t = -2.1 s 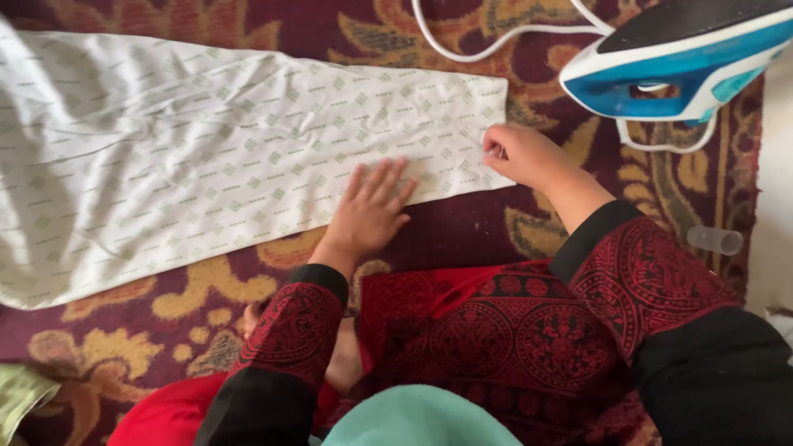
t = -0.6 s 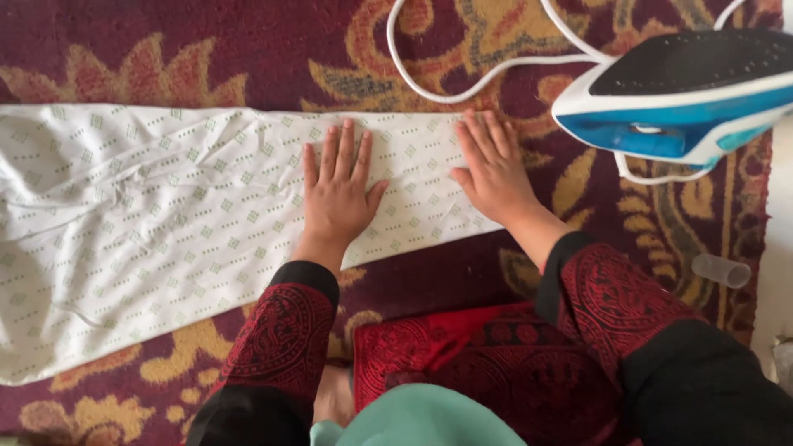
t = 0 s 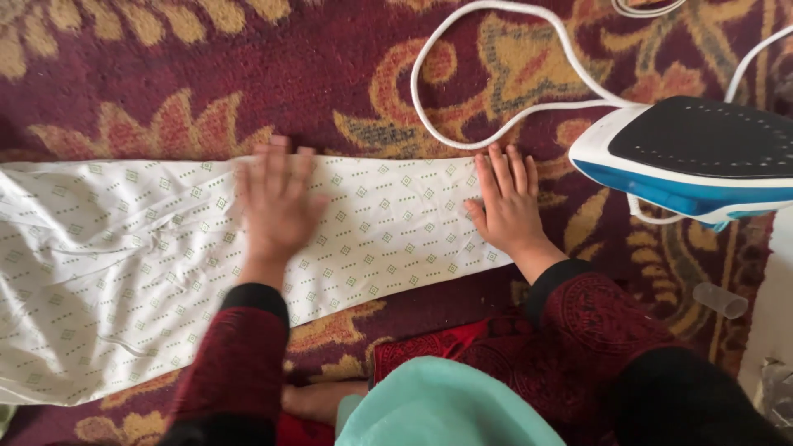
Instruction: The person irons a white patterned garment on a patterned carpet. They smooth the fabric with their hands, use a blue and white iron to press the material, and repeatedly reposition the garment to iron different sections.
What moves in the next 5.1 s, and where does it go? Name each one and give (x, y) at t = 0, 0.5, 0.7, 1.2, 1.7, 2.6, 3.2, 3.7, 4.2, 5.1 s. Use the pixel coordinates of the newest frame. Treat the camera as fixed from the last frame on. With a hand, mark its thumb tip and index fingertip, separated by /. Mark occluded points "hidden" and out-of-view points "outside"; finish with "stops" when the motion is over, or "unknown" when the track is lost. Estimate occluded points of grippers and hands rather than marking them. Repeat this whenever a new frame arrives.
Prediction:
white patterned trousers: (118, 266) (138, 257) (141, 247) (138, 238) stops
blue and white iron: (688, 161) (688, 161) (688, 161) (688, 161) (688, 161) (688, 161) (688, 161) (688, 161) (688, 161) (685, 134)
left hand: (328, 190)/(308, 145) (389, 275)/(385, 235) (333, 274)/(311, 238) (286, 355)/(278, 312) (257, 361)/(252, 334) (363, 325)/(368, 288) (214, 387)/(190, 351) (194, 392)/(159, 360) (193, 388)/(157, 361) (489, 307)/(496, 263)
right hand: (463, 202)/(477, 156) (443, 226)/(455, 183) (412, 269)/(411, 224) (331, 321)/(318, 283) (291, 354)/(270, 318) (375, 283)/(397, 251) (278, 319)/(276, 281) (191, 376)/(166, 342) (228, 315)/(210, 281) (667, 255)/(727, 212)

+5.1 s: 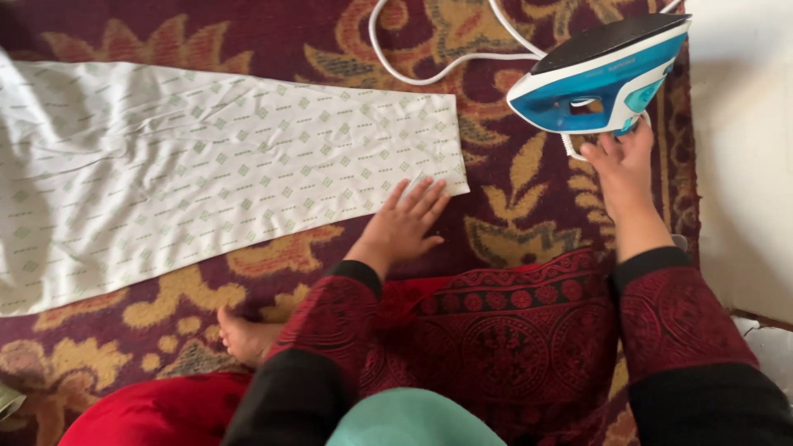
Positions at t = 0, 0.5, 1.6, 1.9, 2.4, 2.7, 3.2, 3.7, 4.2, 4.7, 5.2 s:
white patterned trousers: (118, 167) (118, 167) (118, 167) (118, 167) (118, 167) (124, 164) (123, 154) (113, 160) (110, 163) (96, 170) (83, 177)
blue and white iron: (601, 81) (561, 88) (382, 203) (316, 214) (234, 232) (205, 241) (180, 252) (179, 253) (204, 248) (170, 259) (109, 273)
left hand: (444, 241)/(448, 194) (458, 237)/(460, 194) (257, 272)/(239, 227) (206, 270)/(188, 228) (114, 285)/(89, 252) (53, 303)/(74, 314) (70, 295)/(83, 302) (38, 293)/(41, 313) (42, 307)/(49, 314) (36, 314)/(45, 307) (35, 315)/(36, 309)
right hand: (584, 144)/(628, 104) (571, 112)/(603, 90) (369, 232)/(355, 195) (292, 244)/(274, 209) (199, 266)/(177, 233) (166, 279)/(141, 244) (131, 290)/(107, 258) (130, 290)/(111, 256) (153, 285)/(142, 248) (111, 296)/(102, 261) (49, 322)/(37, 288)

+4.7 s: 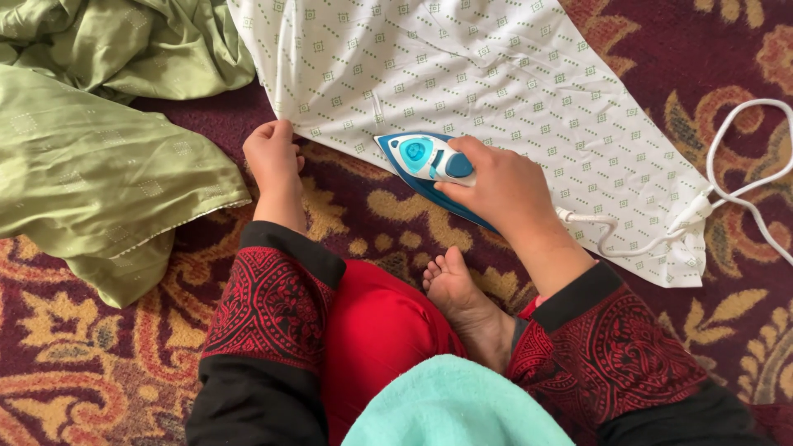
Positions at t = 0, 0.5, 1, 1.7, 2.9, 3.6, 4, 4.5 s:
white patterned trousers: (428, 50) (427, 51) (406, 24) (406, 24) (406, 24) (406, 24) (357, 2) (353, 36)
blue and white iron: (444, 172) (388, 145) (485, 150) (517, 144) (541, 40) (594, 90) (590, 19) outside
left hand: (288, 129)/(294, 127) (289, 130)/(291, 125) (404, 140)/(376, 94) (405, 146)/(370, 94) (404, 142)/(370, 89) (478, 17)/outside outside (471, 16)/outside
right hand: (442, 185)/(452, 149) (378, 167)/(387, 131) (482, 174)/(489, 129) (506, 167)/(514, 127) (535, 39)/outside (599, 101)/(604, 66) (584, 34)/outside outside

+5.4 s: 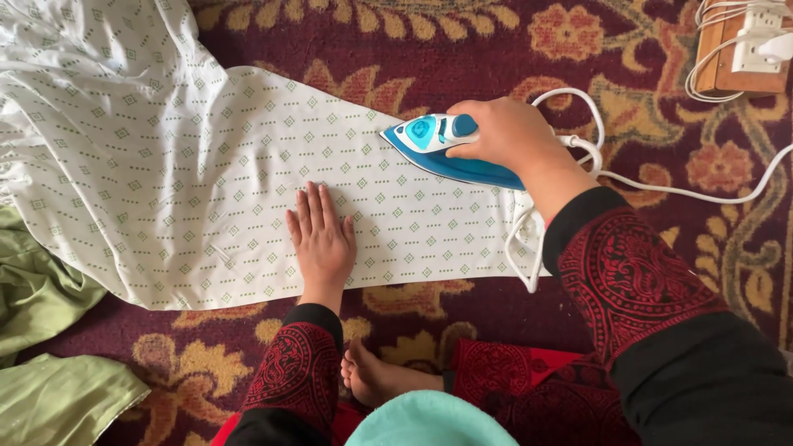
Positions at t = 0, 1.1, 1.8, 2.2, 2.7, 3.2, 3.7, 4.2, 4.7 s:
white patterned trousers: (211, 180) (211, 180) (211, 180) (211, 180) (228, 191) (226, 192) (235, 191) (220, 189) (218, 189)
blue and white iron: (452, 146) (507, 209) outside outside outside (764, 245) (763, 245) (755, 242) (752, 242)
white power cord: (601, 167) (601, 167) (624, 221) (659, 267) (642, 269) stops
left hand: (350, 216)/(322, 188) (350, 217)/(321, 187) (577, 226)/(580, 197) (662, 278)/(659, 280) (576, 254)/(563, 241) (577, 267)/(576, 257) (608, 193)/(584, 170) (558, 188)/(575, 177) (582, 250)/(560, 212)
right hand: (447, 156)/(453, 115) (503, 218)/(507, 168) outside outside outside (767, 250)/outside (765, 249)/outside (751, 245)/(788, 232) (747, 244)/(779, 228)

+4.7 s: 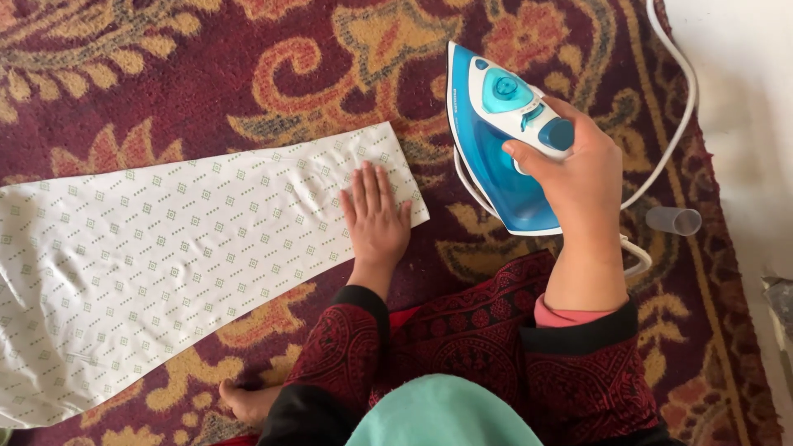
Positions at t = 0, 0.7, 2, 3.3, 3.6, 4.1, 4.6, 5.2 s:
blue and white iron: (511, 139) (343, 208) (305, 209) (225, 177) (279, 231) (361, 226) (378, 197) (377, 230)
left hand: (411, 199)/(379, 169) (283, 234)/(242, 214) (255, 234)/(216, 217) (247, 258)/(205, 246) (258, 254)/(209, 243) stops
right hand: (498, 147)/(537, 107) (349, 222)/(348, 181) (330, 217)/(330, 169) (242, 169)/(241, 120) (310, 242)/(310, 197) (393, 240)/(378, 201) (394, 199)/(402, 154) (403, 245)/(388, 206)

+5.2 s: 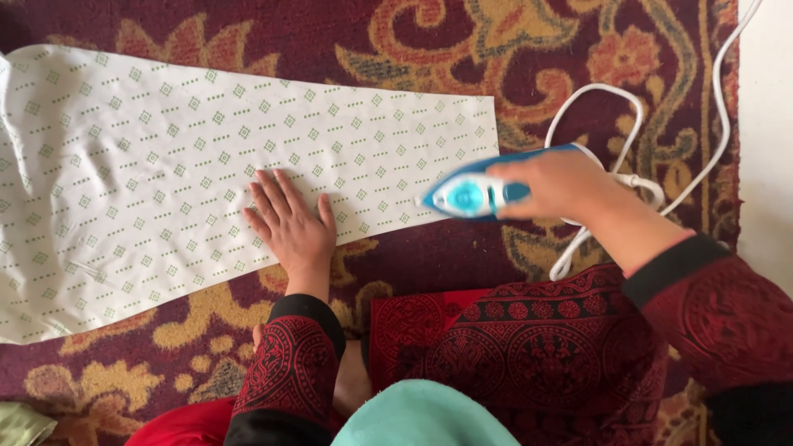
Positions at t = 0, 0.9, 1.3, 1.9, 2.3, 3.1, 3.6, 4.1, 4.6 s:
white patterned trousers: (87, 186) (87, 186) (87, 186) (87, 186) (87, 186) (87, 186) (87, 186) (106, 183) (116, 183)
blue and white iron: (498, 188) (338, 99) (545, 118) outside outside stops
white power cord: (632, 136) (632, 136) (632, 136) (632, 136) (660, 139) (670, 173) (666, 204) stops
left hand: (324, 195)/(276, 171) (281, 201)/(230, 179) (279, 204)/(230, 182) (284, 201)/(235, 178) (283, 203)/(235, 180) (282, 205)/(234, 184) (288, 212)/(242, 186) (255, 290)/(241, 274) (226, 291)/(211, 276)
right hand: (499, 213)/(485, 174) (345, 110)/(354, 58) (540, 124)/(591, 87) (547, 10)/(563, 3) (506, 192)/(513, 170) (530, 202)/(531, 193) (500, 155)/(506, 155) (474, 143)/(497, 143) (271, 142)/(293, 125)

